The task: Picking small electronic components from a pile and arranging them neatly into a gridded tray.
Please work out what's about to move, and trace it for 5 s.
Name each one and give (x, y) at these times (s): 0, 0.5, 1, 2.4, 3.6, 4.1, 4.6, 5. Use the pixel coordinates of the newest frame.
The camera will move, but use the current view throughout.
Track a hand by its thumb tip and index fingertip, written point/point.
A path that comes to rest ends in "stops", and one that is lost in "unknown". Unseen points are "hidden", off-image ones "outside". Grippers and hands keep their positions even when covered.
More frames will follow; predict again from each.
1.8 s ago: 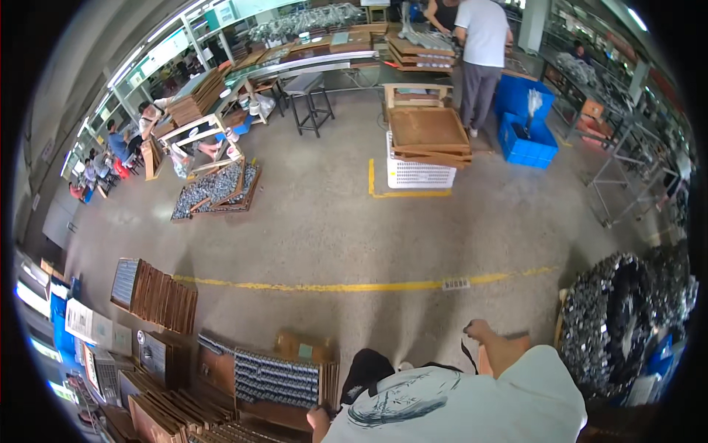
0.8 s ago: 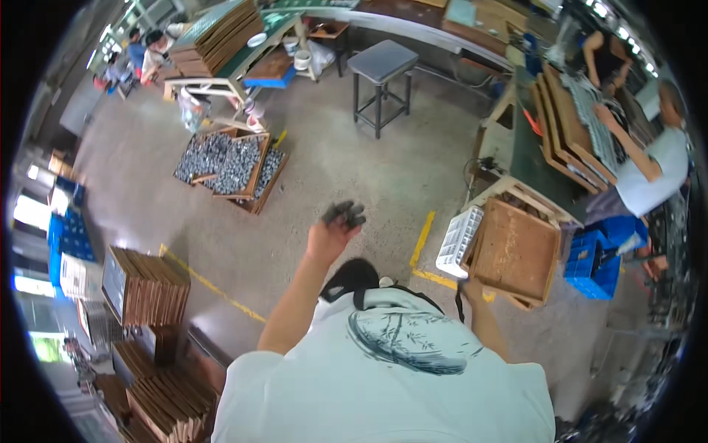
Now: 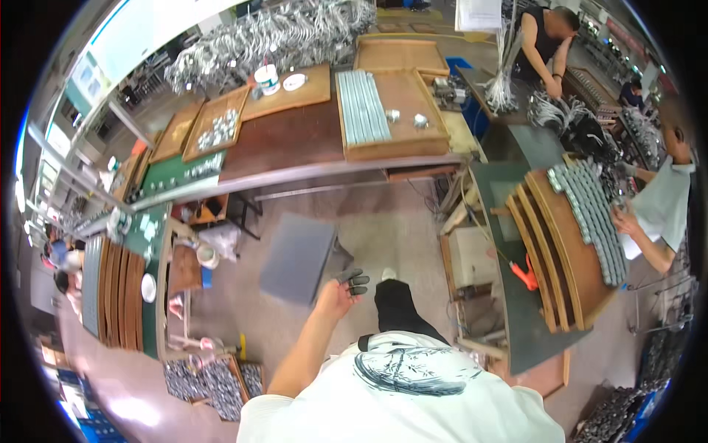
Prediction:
shallow wooden tray: (400, 55) (400, 55) (400, 55) (394, 67) (292, 126) (295, 132) stops
left hand: (343, 277)/(357, 273) (309, 130)/(316, 126) (340, 74)/(338, 73) (338, 64)/(338, 64) (234, 155)/(235, 155) (263, 197)/(263, 186) (263, 206)/(261, 201) (252, 184)/(250, 181)
right hand: (454, 340)/(456, 339) (427, 202)/(425, 197) (358, 305)/(355, 306) (394, 162)/(398, 159) (288, 144)/(287, 147) (305, 209)/(310, 214) (319, 258)/(317, 263) (291, 192)/(292, 200)

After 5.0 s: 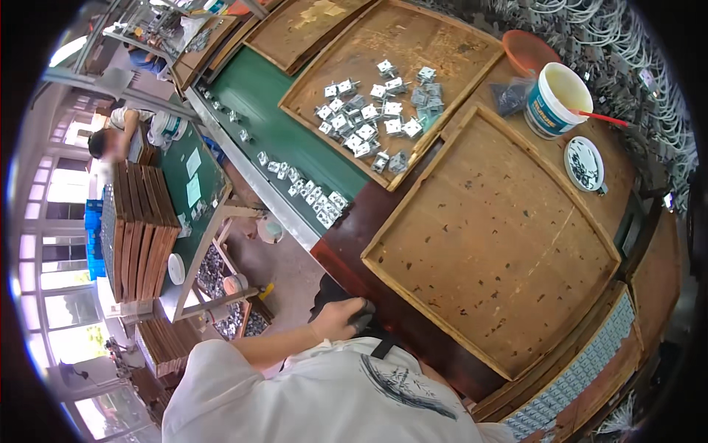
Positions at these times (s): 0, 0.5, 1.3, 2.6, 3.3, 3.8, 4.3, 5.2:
bunch of small metal components: (313, 196) (313, 196) (326, 176) (537, 206) stops
small metal switch component: hidden hidden hidden hidden hidden (502, 215) (479, 225) (418, 290)
small gray metal cover: hidden hidden hidden hidden (618, 325) (625, 316) (617, 355) (471, 340)
left hand: (365, 319)/(367, 308) (277, 178)/(276, 146) (325, 186)/(320, 155) (331, 187)/(332, 173) (492, 240)/(508, 237) (491, 222)/(505, 215) (469, 236)/(488, 224) (415, 299)/(431, 281)
right hand: (409, 338)/(406, 328) (410, 358)/(413, 347) (338, 201)/(347, 173) (493, 309)/(504, 301) (619, 331)/(619, 333) (628, 316)/(625, 320) (621, 358)/(626, 348) (474, 340)/(480, 326)

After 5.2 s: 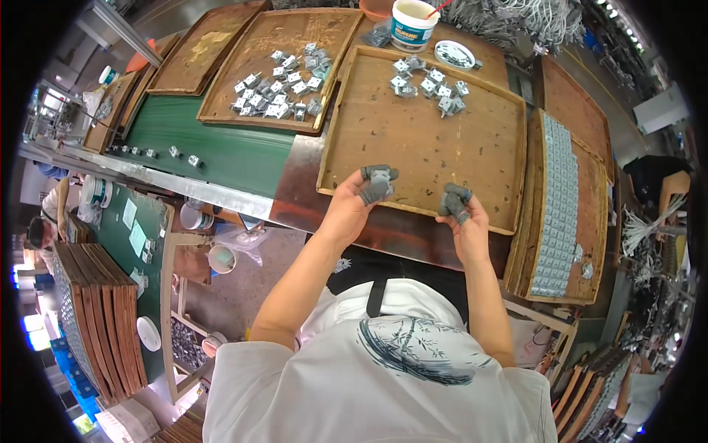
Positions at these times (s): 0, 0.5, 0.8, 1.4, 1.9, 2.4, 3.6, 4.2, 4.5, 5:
small metal switch component: (379, 179) (398, 207) (419, 219) (428, 217) (431, 229) (334, 183) (481, 201) (491, 209) (494, 210) (499, 211)
small gray metal cover: (451, 203) (433, 222) (439, 230) (434, 221) (435, 232) (336, 185) (481, 203) (491, 210) (494, 211) (499, 212)
small metal switch component: (587, 270) (587, 270) (587, 270) (587, 270) (587, 270) (587, 270) (584, 274) (577, 269) (585, 272) (549, 244)
left hand: (381, 186)/(385, 168) (398, 220)/(403, 193) (414, 230)/(425, 208) (422, 235)/(436, 191) (435, 249)/(449, 205) (348, 193)/(339, 165) (472, 206)/(478, 193) (482, 205)/(494, 180) (537, 239)/(556, 216) (526, 251)/(552, 230)
right hand: (454, 199)/(450, 188) (432, 232)/(437, 209) (445, 243)/(456, 230) (442, 234)/(449, 224) (427, 242)/(439, 235) (455, 235)/(472, 214) (585, 277)/(590, 273) (573, 273)/(581, 269) (584, 278)/(591, 272) (550, 259)/(557, 245)

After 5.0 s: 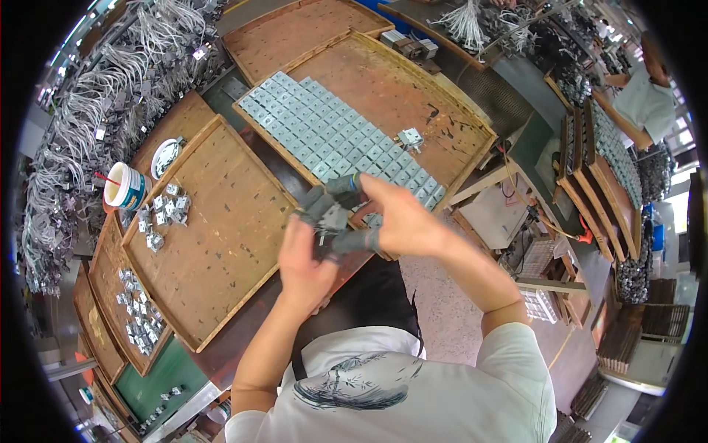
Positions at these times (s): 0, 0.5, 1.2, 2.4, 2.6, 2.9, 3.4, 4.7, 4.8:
small metal switch component: (334, 218) (276, 239) (276, 235) (290, 236) (292, 234) (291, 232) (298, 224) stops
small metal switch component: (410, 137) (415, 133) (415, 130) (351, 224) (349, 232) (342, 237) (336, 241) (291, 233) (290, 230)
left hand: (333, 241)/(323, 201) (274, 242)/(270, 227) (285, 239)/(275, 220) (294, 246)/(296, 221) (280, 248)/(288, 223) (289, 244)/(286, 221) (296, 235)/(290, 216) (283, 238)/(286, 224) (287, 236)/(290, 220)
right hand: (350, 228)/(347, 200) (417, 129)/(421, 121) (401, 124)/(414, 118) (360, 216)/(345, 195) (357, 224)/(344, 202) (346, 232)/(337, 214) (343, 234)/(332, 216) (323, 206)/(313, 199) (324, 193)/(313, 186)

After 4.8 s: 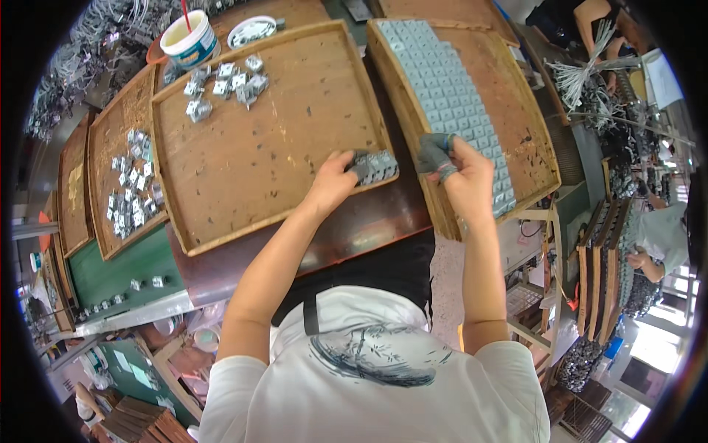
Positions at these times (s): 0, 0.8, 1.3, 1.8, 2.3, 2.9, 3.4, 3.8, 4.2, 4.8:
small metal switch component: (157, 281) (157, 281) (158, 283) (197, 315) (246, 294) (275, 245) (302, 233) (327, 198) (344, 178) (347, 176)
small gray metal cover: hidden hidden (417, 89) (243, 286) (271, 274) (296, 238) (309, 233) (330, 200) (345, 180) (347, 177)
small metal switch component: (136, 285) (136, 285) (136, 285) (136, 285) (136, 285) (136, 285) (136, 285) (136, 285) (136, 285) (170, 270)
small gray metal cover: hidden hidden hidden hidden hidden hidden hidden hidden (457, 60) (464, 43)
left hand: (353, 173)/(360, 159) (272, 229)/(259, 205) (168, 278)/(162, 269) (225, 291)/(210, 262) (277, 274)/(266, 249) (295, 249)/(290, 221) (324, 253)/(300, 199) (335, 215)/(331, 176) (344, 194)/(341, 170) (153, 271)/(143, 270)
right hand: (435, 154)/(426, 141) (457, 45)/(457, 47) (415, 90)/(412, 70) (263, 273)/(260, 249) (297, 258)/(297, 248) (323, 237)/(324, 224) (318, 249)/(322, 220) (372, 184)/(390, 167) (461, 60)/(461, 61) (466, 42)/(462, 34)

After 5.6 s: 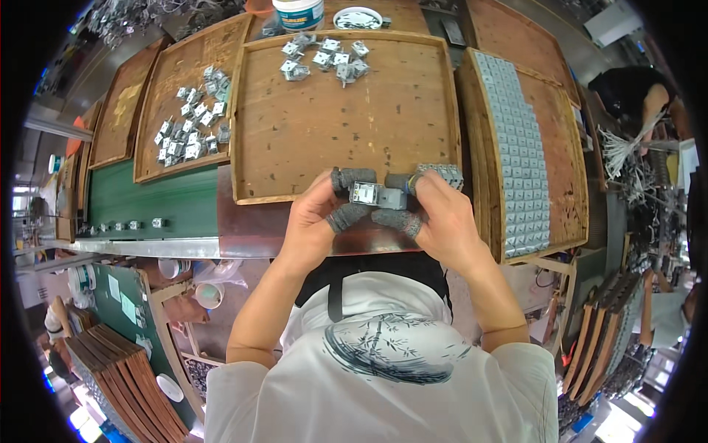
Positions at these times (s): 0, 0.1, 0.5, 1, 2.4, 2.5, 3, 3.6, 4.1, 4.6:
small metal switch component: (364, 194) (375, 196) (387, 194) (413, 208) (412, 176) stops
small gray metal cover: (391, 198) (397, 199) (396, 197) (414, 212) (412, 177) stops
small metal switch component: (158, 223) (158, 223) (158, 223) (158, 223) (168, 222) (173, 226) (345, 184) (402, 202) (410, 209) (391, 168)
small gray metal cover: hidden hidden hidden hidden (547, 107) (536, 114) (437, 163) (410, 206) (409, 214) (385, 175)
left hand: (364, 210)/(369, 180) (373, 211)/(377, 182) (392, 226)/(387, 173) (404, 237)/(421, 205) (172, 223)/(168, 225) (171, 219)/(169, 221) (341, 199)/(337, 169) (397, 223)/(404, 192) (402, 233)/(411, 188) (384, 185)/(387, 158)
right hand: (400, 207)/(413, 193) (406, 213)/(417, 199) (405, 209)/(412, 195) (410, 233)/(420, 216) (555, 108)/(549, 99) (549, 119)/(538, 107) (436, 168)/(439, 145) (418, 218)/(424, 204) (404, 228)/(417, 209) (514, 157)/(514, 157)

